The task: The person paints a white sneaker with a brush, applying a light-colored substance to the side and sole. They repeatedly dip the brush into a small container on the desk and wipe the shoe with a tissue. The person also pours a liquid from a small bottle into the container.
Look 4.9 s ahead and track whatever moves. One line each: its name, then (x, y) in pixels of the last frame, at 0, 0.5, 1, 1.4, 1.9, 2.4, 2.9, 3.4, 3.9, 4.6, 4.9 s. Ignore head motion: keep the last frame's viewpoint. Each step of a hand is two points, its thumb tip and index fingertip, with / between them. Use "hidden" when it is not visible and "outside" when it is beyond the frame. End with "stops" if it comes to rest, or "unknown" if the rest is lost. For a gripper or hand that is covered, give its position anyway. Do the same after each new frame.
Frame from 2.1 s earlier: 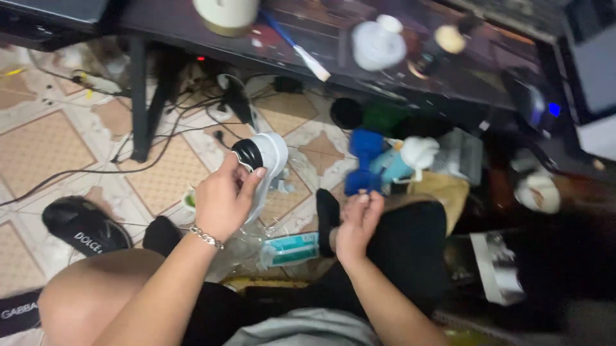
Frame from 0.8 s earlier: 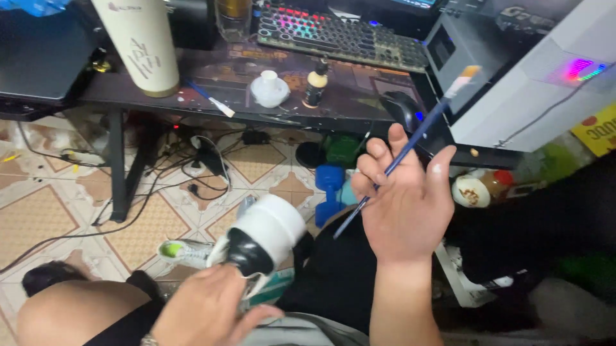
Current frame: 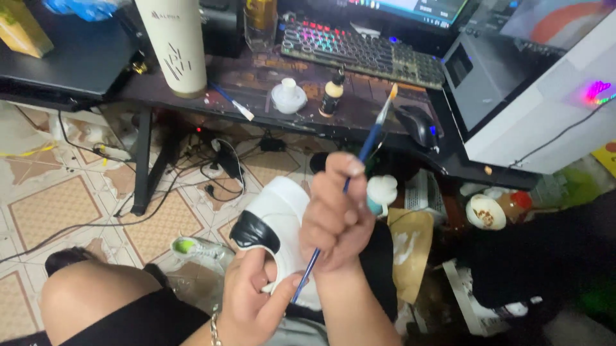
white sneaker with black heel tab: (279, 235) (213, 220) (197, 207) (205, 231) (214, 227) (228, 218) (231, 208) (230, 206) (232, 204) (207, 204) (196, 207)
long blue paintbrush with orange bristles: (348, 185) (384, 200) (449, 214) (412, 150) (368, 103) (381, 77) (365, 53) (368, 49) (372, 55) (288, 187) (271, 206)
left hand: (299, 277)/(263, 286) (230, 250)/(190, 225) (208, 214)/(192, 190) (209, 214)/(200, 212) (216, 205)/(212, 204) (226, 205)/(224, 203) (231, 207)/(227, 203) (232, 206)/(225, 203) (234, 194)/(226, 203) (211, 167)/(192, 182) (204, 167)/(184, 182)
right hand: (359, 183)/(358, 176) (374, 207)/(388, 187) (427, 222)/(442, 192) (454, 132)/(412, 118) (347, 102)/(356, 98) (350, 82)/(376, 73) (320, 71)/(338, 52) (309, 76)/(326, 57) (333, 64)/(356, 51) (267, 200)/(276, 192) (246, 216)/(260, 210)

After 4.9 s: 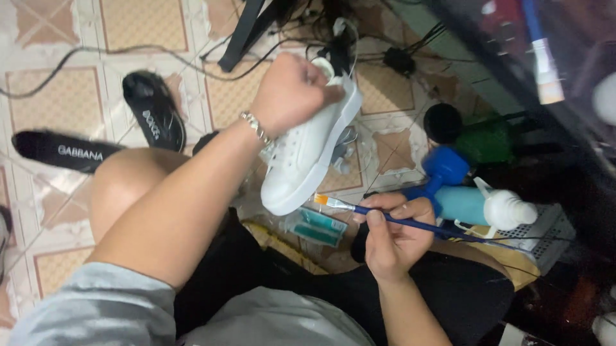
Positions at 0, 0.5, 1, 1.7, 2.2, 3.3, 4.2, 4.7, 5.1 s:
white sneaker with black heel tab: (310, 144) (315, 141) (312, 143) (307, 142) (331, 144) stops
long blue paintbrush with orange bristles: (419, 225) (423, 230) (429, 227) (433, 226) (439, 226) (437, 227) (429, 245) (433, 229) (437, 230)
left hand: (344, 89)/(314, 105) (349, 86)/(324, 100) (345, 95)/(310, 95) (313, 87)/(305, 90) (374, 106)/(352, 115) (376, 117)/(358, 122) (374, 112)/(359, 119) (375, 115)/(360, 120) (374, 118)/(358, 124)
right hand: (374, 211)/(398, 216) (378, 209)/(397, 214) (388, 208)/(409, 213) (395, 207)/(417, 212) (396, 203)/(416, 209) (383, 191)/(397, 201) (370, 202)/(388, 215) (377, 195)/(390, 206) (381, 192)/(396, 203)

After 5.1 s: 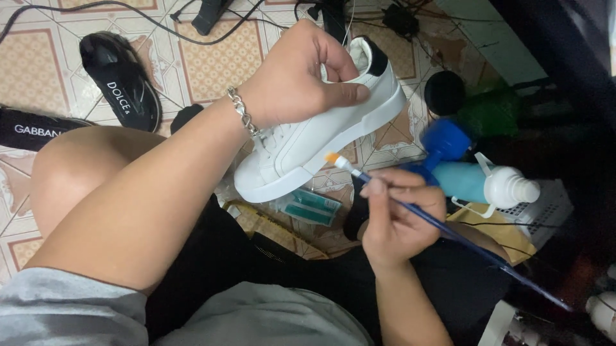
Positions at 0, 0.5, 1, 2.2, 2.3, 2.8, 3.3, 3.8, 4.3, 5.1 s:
long blue paintbrush with orange bristles: (443, 229) (448, 245) (437, 252) (438, 233) (445, 233) (438, 229) (438, 253) (426, 250) (466, 247) (441, 246)
right hand: (378, 182)/(395, 195) (377, 185)/(394, 196) (359, 199)/(378, 206) (361, 193)/(379, 202) (373, 181)/(388, 189) (363, 189)/(382, 199) (361, 196)/(384, 212) (352, 202)/(380, 213) (388, 179)/(405, 197) (379, 176)/(395, 189)

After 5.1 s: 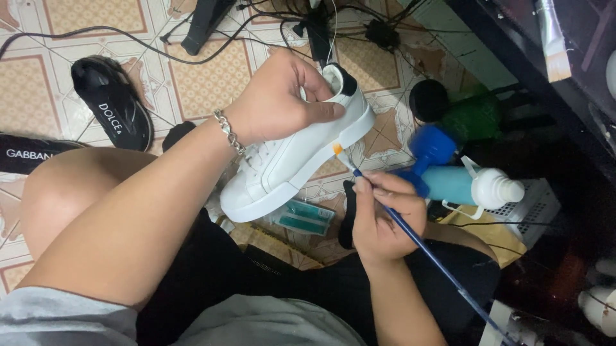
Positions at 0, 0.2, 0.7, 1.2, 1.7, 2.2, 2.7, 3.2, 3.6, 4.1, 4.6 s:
long blue paintbrush with orange bristles: (424, 247) (429, 247) (441, 248) (427, 249) (428, 254) (430, 255) (427, 251) (413, 251) (421, 239) (425, 248) (420, 247)
left hand: (346, 110)/(325, 120) (345, 110)/(326, 120) (344, 110)/(325, 118) (344, 110)/(329, 115) (345, 111)/(329, 115) (344, 110)/(330, 115) (338, 109)/(339, 107) stops
right hand: (362, 183)/(378, 195) (363, 186)/(381, 198) (365, 189)/(379, 201) (357, 191)/(375, 203) (353, 200)/(372, 208) (349, 208)/(371, 215) (338, 202)/(353, 220) (332, 201)/(350, 219) (346, 187)/(360, 204) (354, 186)/(365, 203) (351, 183)/(362, 202)

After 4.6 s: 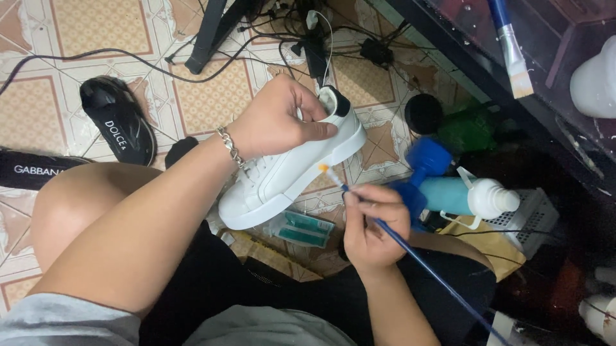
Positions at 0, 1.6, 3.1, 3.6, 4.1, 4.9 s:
white sneaker with black heel tab: (293, 165) outside hidden hidden hidden hidden
long blue paintbrush with orange bristles: (414, 255) hidden outside (285, 274) (286, 211) outside
small cream paint bottle with black label: hidden hidden outside outside outside (541, 314)
black nozzle bottle cap: hidden hidden outside outside outside (552, 267)
left hand: (333, 127)/(332, 126) outside unknown

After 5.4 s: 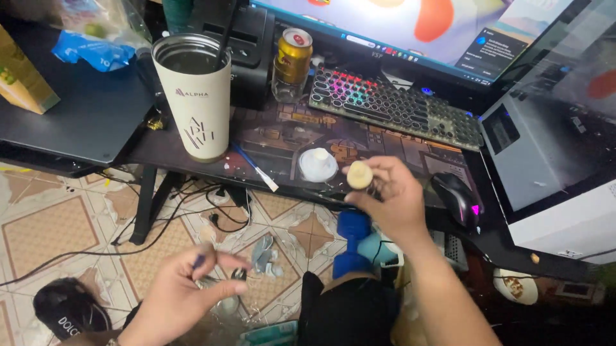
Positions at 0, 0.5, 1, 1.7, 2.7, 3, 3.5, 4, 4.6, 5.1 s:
long blue paintbrush with orange bristles: (199, 260) (223, 269) (234, 272) (240, 271) (242, 273) (242, 274) (244, 274) (243, 273) (246, 272) (229, 236)
small cream paint bottle with black label: (363, 179) (366, 143) (364, 145) (361, 146) (361, 147) (360, 148) (360, 147) (360, 148) (360, 148) (353, 145)
black nozzle bottle cap: (239, 276) hidden hidden hidden hidden hidden hidden hidden hidden (278, 233)
left hand: (244, 282)/(194, 280) (240, 278)/(236, 275) (248, 284)/(245, 274) (246, 272)/(248, 272) (248, 275)/(250, 274) (250, 276)/(251, 273) (255, 277)/(251, 274) (255, 276)/(250, 275) (256, 274)/(258, 268) (278, 234)/(245, 256)
right hand: (346, 195)/(359, 167) (365, 139)/(358, 127) (363, 138)/(364, 131) (359, 138)/(360, 131) stops

